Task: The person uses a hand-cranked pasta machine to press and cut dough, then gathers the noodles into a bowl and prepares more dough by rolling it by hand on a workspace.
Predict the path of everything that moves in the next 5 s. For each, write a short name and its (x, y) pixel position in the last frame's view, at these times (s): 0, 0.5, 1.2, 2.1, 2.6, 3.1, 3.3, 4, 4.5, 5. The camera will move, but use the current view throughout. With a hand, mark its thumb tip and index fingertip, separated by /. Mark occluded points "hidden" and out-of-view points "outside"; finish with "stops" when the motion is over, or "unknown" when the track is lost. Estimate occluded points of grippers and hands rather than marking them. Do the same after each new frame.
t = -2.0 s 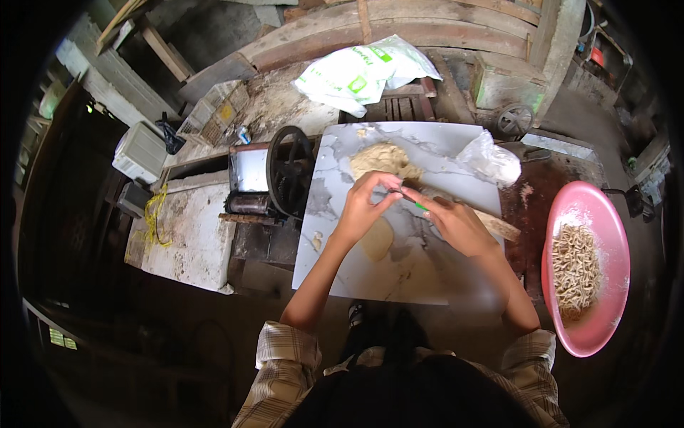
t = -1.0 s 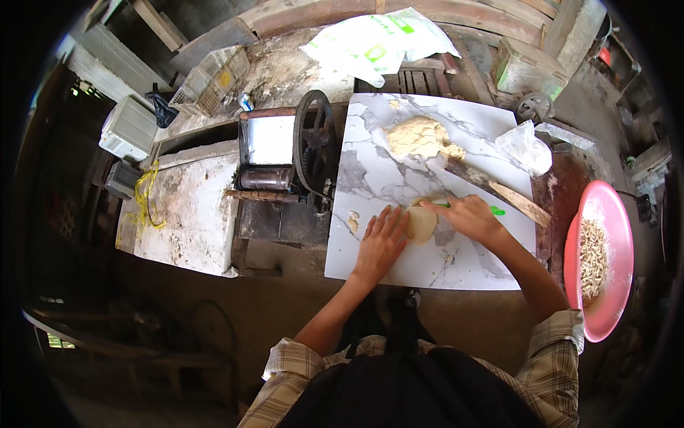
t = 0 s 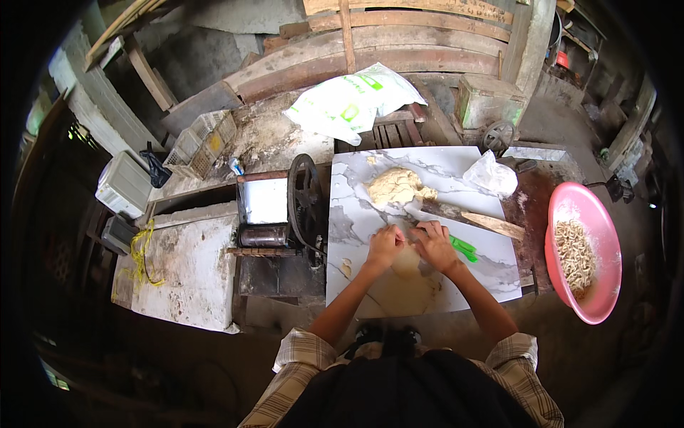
green utility knife: (457, 245) (457, 245) (445, 237) (422, 266) (424, 284) (456, 259) (454, 255) (458, 274) (461, 286) (438, 257)
left hand: (402, 241)/(398, 235) (403, 193)/(400, 183) (410, 248)/(409, 236) (411, 248)/(411, 238) (411, 250)/(413, 242) (415, 246)/(414, 239) (420, 246)/(418, 240) (399, 192)/(396, 191) (393, 206)/(387, 194) (398, 274)/(394, 248)
right hand: (416, 246)/(413, 232) (409, 196)/(415, 192) (447, 251)/(453, 236) (423, 288)/(428, 255) (421, 310)/(430, 276) (452, 269)/(461, 244) (447, 259)/(458, 238) (407, 196)/(410, 194) (417, 202)/(427, 195) (437, 265)/(443, 257)

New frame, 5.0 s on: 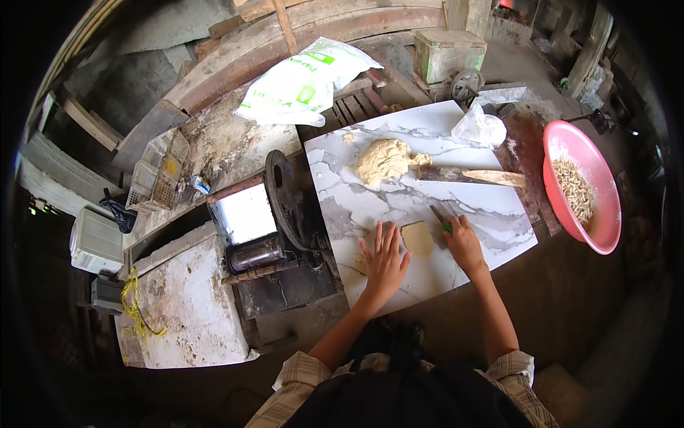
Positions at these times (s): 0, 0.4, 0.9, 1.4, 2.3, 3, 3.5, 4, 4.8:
green utility knife: (447, 226) (416, 239) (412, 243) (422, 272) (472, 228) (472, 228) (457, 215) (455, 221) (458, 237)
left hand: (409, 254)/(398, 228) (405, 248)/(400, 227) (402, 250)/(398, 229) (404, 249)/(399, 227) (404, 201)/(397, 194) (387, 164)/(368, 155) (430, 240)/(418, 214) (447, 273)/(419, 251) (447, 266)/(415, 252)
right hand: (446, 233)/(450, 223) (415, 249)/(423, 233) (408, 250)/(415, 242) (421, 280)/(426, 275) (417, 212)/(418, 195) (399, 164)/(411, 145) (450, 222)/(456, 200) (458, 226)/(444, 208) (443, 239)/(418, 237)

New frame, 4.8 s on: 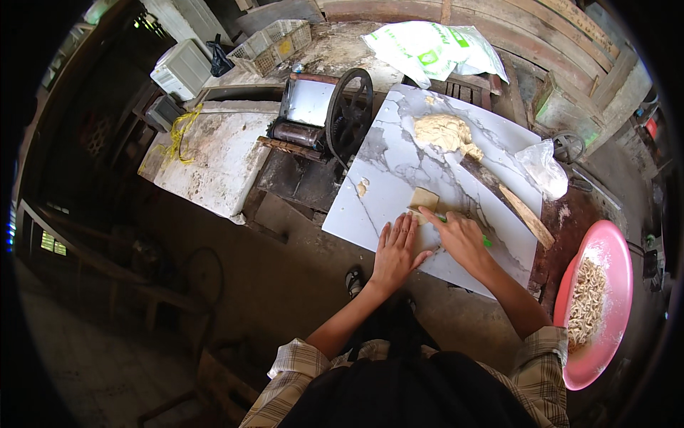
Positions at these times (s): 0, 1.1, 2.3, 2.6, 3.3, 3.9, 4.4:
green utility knife: (453, 225) (487, 232) (494, 222) stops
left hand: (430, 252)/(414, 217) (414, 230)/(407, 210) (440, 145)/(439, 138) (429, 171)/(432, 162) (415, 202)/(423, 189) (422, 205)/(422, 196) (427, 212)/(426, 207)
right hand: (444, 228)/(425, 206) (484, 234)/(472, 215) (453, 151)/(473, 143) (449, 178)/(460, 161) (433, 208)/(436, 196) (433, 209)/(435, 200) (439, 210)/(442, 207)

